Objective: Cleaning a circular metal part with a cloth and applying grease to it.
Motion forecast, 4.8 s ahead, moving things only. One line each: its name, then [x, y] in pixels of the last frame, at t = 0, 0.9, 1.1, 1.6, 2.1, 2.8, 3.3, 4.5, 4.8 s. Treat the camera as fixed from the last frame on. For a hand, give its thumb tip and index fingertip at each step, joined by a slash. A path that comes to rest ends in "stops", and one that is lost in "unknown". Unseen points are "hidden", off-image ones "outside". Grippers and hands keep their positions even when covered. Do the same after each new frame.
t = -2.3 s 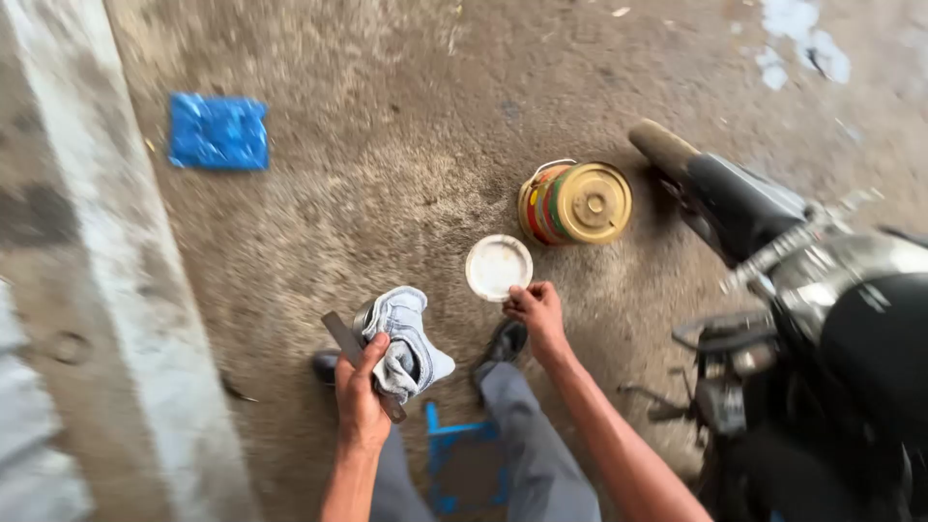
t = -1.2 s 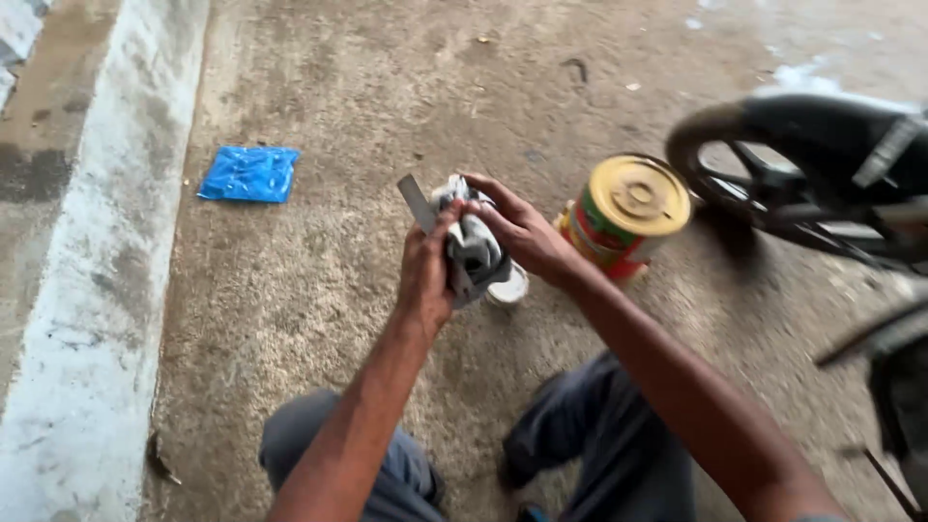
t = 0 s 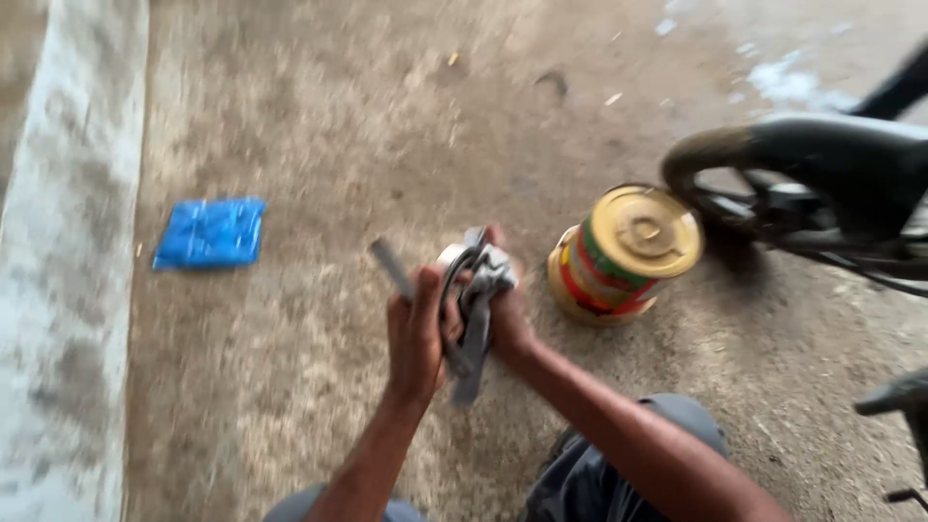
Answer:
grey cloth rag: [481, 304] [470, 305] [447, 323] [489, 309] [479, 348] [477, 344] [493, 312] [444, 318] [459, 379]
steel ring bearing: [464, 283] [429, 301] [417, 309] [448, 306] [422, 332] [421, 332] [438, 310] [414, 302] [368, 282]
flat metal blade: [410, 293] [372, 313] [367, 327] [389, 316] [360, 323] [368, 317] [377, 301] [368, 330] [320, 311]
left hand: [429, 276]/[461, 295] [385, 286]/[414, 314] [381, 297]/[399, 301] [399, 283]/[427, 304] [371, 293]/[400, 309] [379, 284]/[408, 307] [394, 276]/[414, 295] [365, 296]/[385, 299] [307, 274]/[326, 281]
right hand: [498, 234]/[463, 291] [467, 226]/[458, 254] [421, 278]/[425, 273] [497, 233]/[474, 258] [442, 295]/[437, 295] [440, 288]/[436, 290] [474, 251]/[466, 270] [451, 267]/[440, 261] [413, 312]/[411, 317]

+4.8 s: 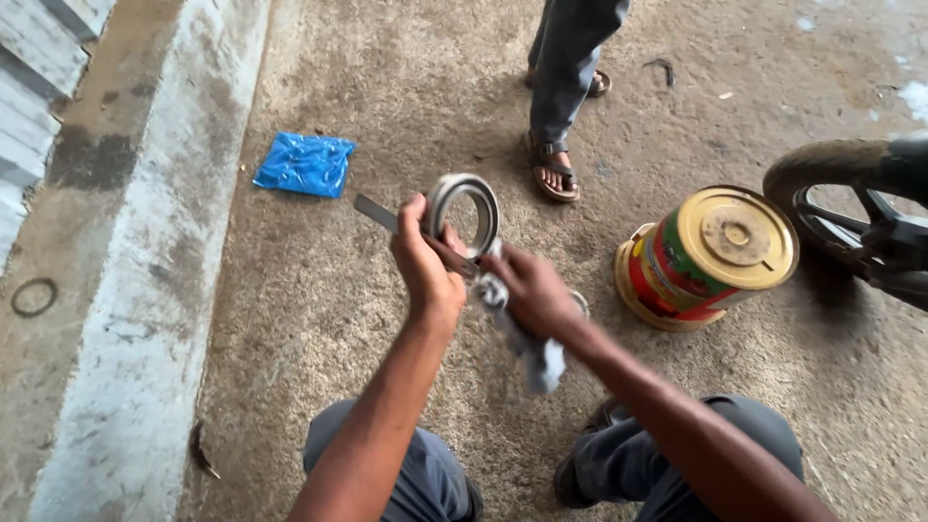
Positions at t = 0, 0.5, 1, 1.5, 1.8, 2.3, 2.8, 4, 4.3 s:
grey cloth rag: [525, 331] [514, 262] [517, 261] [513, 266] [505, 260] [536, 331] [511, 274] [518, 304] [513, 307]
steel ring bearing: [463, 218] [496, 247] [502, 246] [499, 254] [497, 257] [472, 226] [488, 247] [488, 230] [491, 231]
flat metal blade: [415, 235] [455, 249] [458, 246] [458, 248] [459, 248] [427, 234] [447, 239] stops
left hand: [411, 198]/[426, 209] [463, 217]/[486, 222] [471, 214]/[484, 230] [475, 218]/[493, 230] [473, 221]/[489, 233] [431, 197]/[440, 213] [464, 216]/[479, 215] [453, 203]/[474, 206] [459, 205]/[484, 202]
right hand: [495, 257]/[489, 264] [514, 228]/[520, 211] [521, 231]/[523, 211] [510, 248]/[508, 225] [502, 262]/[491, 246] [505, 273]/[503, 261] [507, 246]/[502, 224] [521, 227]/[504, 239] [512, 231]/[498, 239]

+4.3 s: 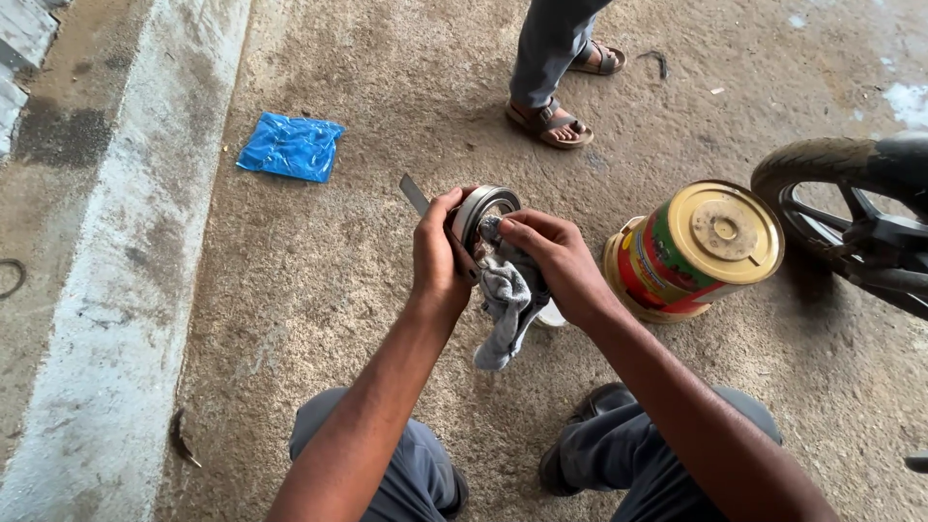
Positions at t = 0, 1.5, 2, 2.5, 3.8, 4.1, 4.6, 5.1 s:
grey cloth rag: [506, 300] [502, 317] [503, 317] [520, 323] [505, 292] [513, 287] [515, 292] [502, 361]
steel ring bearing: [486, 222] [499, 228] [499, 231] [494, 238] [486, 248] [490, 242] [499, 253] [477, 228]
flat metal blade: [436, 223] [450, 220] [446, 222] [449, 237] [449, 236] [449, 239] [463, 235] [432, 231]
left hand: [453, 193]/[479, 191] [475, 205]/[497, 209] [471, 210]/[491, 209] [467, 211]/[483, 212] [471, 215]/[485, 220] [471, 211]/[484, 217] [487, 217]/[493, 225] [444, 192]/[455, 194]
right hand: [507, 222]/[492, 230] [495, 241]/[490, 242] [486, 252]/[483, 250] [485, 280]/[485, 273] [494, 250]/[494, 242] [503, 240]/[510, 229] [512, 234]/[516, 239] [469, 315]/[462, 305]

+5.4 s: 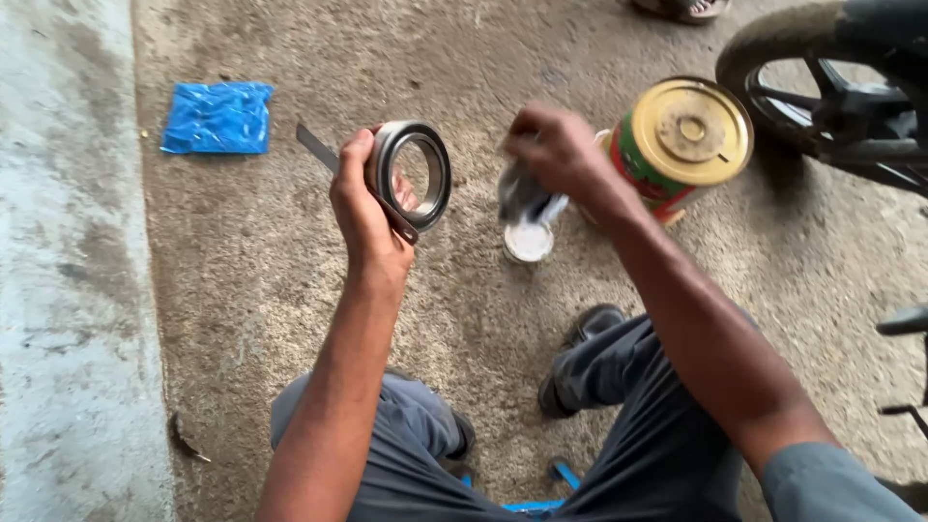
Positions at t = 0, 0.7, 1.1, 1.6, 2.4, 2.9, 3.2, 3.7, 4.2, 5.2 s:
grey cloth rag: [528, 194] [547, 255] [484, 276] [518, 248] stops
steel ring bearing: [412, 177] [412, 185] [402, 172] [420, 185] [431, 187] [428, 174] [434, 176] [439, 178] [439, 186] [433, 161]
flat metal blade: [357, 183] [359, 188] [355, 176] [379, 181] [535, 153] [484, 141] [474, 135] [461, 144] [461, 146] [503, 112]
left hand: [360, 135]/[383, 132] [370, 145]/[392, 148] [364, 139]/[384, 142] [387, 142]/[411, 139] [396, 144]/[412, 159] [376, 126]/[399, 151] [388, 131]/[402, 153] [405, 137]/[408, 154] [415, 143]/[410, 162] [389, 121]/[396, 138]
right hand: [506, 144]/[509, 144] [543, 219]/[553, 220] [477, 249]/[479, 251] [473, 96]/[489, 125] [510, 120]/[496, 127] [473, 142]/[476, 150] [471, 140]/[465, 129] [469, 149]/[460, 133] [481, 148]/[453, 140] [497, 112]/[480, 107]

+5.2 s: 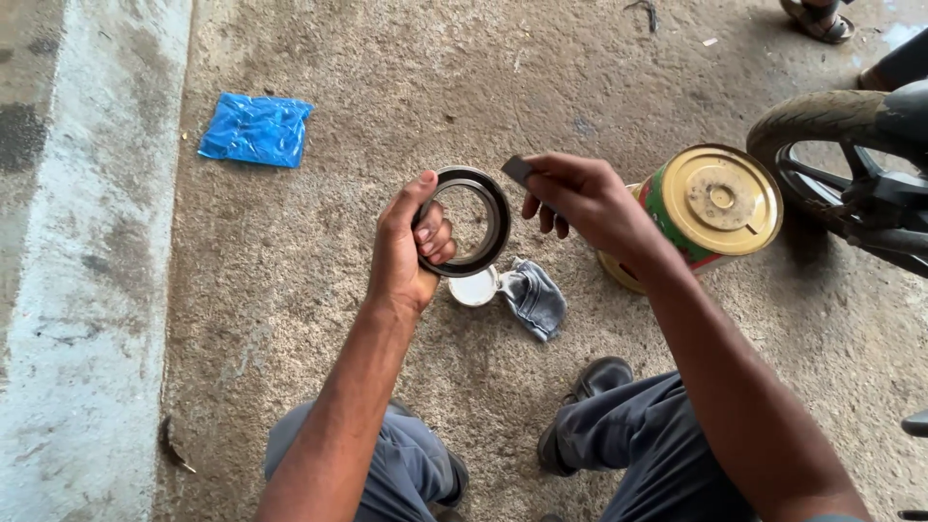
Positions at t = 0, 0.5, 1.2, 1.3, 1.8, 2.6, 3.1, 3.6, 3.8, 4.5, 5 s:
steel ring bearing: [464, 222] [457, 219] [457, 227] [454, 226] [453, 218] [467, 227] [469, 231] [472, 229] [472, 228] [471, 228] [486, 242]
flat metal blade: [538, 184] [512, 194] [491, 201] [485, 200] [489, 205] [495, 213] [493, 215] [495, 212] [496, 212] [494, 211] [501, 219]
left hand: [427, 181]/[431, 195] [429, 186]/[437, 181] [449, 197]/[447, 191] [444, 195]/[440, 189] [430, 190]/[431, 183] [440, 186]/[447, 204] [441, 188]/[451, 208] [439, 185]/[450, 204] [436, 184]/[454, 191] [423, 185]/[446, 207] [441, 193]/[465, 223]
right hand: [533, 184]/[516, 175] [511, 199]/[518, 201] [501, 211]/[504, 212] [492, 217]/[484, 199] [497, 212]/[499, 219] [492, 229]/[497, 223] [494, 230]/[494, 229] [488, 227]/[494, 220] [490, 226]/[499, 217] [490, 228]/[499, 220] [507, 234]/[508, 232]

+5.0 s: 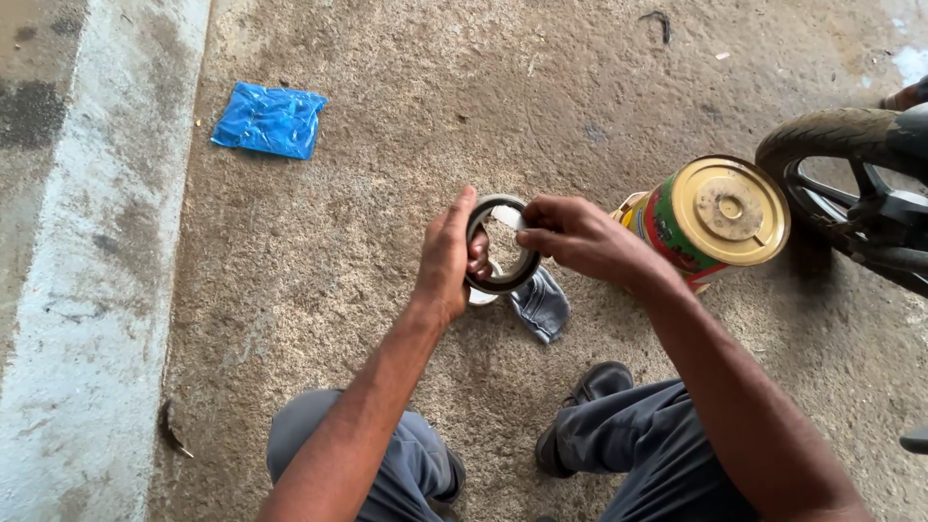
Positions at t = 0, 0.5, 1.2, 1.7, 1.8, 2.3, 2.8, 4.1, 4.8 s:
steel ring bearing: [500, 244] [505, 261] [491, 247] [481, 242] [481, 240] [486, 245] [481, 244] [480, 246] [481, 267]
flat metal blade: [518, 222] [522, 237] [509, 232] [514, 230] [513, 216] [505, 211] [499, 212] [489, 210] [531, 221]
left hand: [460, 193]/[480, 224] [483, 201]/[488, 240] [462, 191]/[471, 219] [462, 187]/[479, 215] [462, 185]/[479, 212] [465, 183]/[475, 217] [459, 183]/[468, 216] [450, 185]/[464, 210] [478, 200]/[473, 232]
right hand: [523, 237]/[522, 236] [519, 252]/[528, 242] [495, 245]/[511, 230] [517, 249]/[519, 240] [523, 231]/[515, 224] [522, 230]/[504, 208] [513, 232]/[497, 207] [504, 232]/[484, 212] [537, 223]/[516, 213]

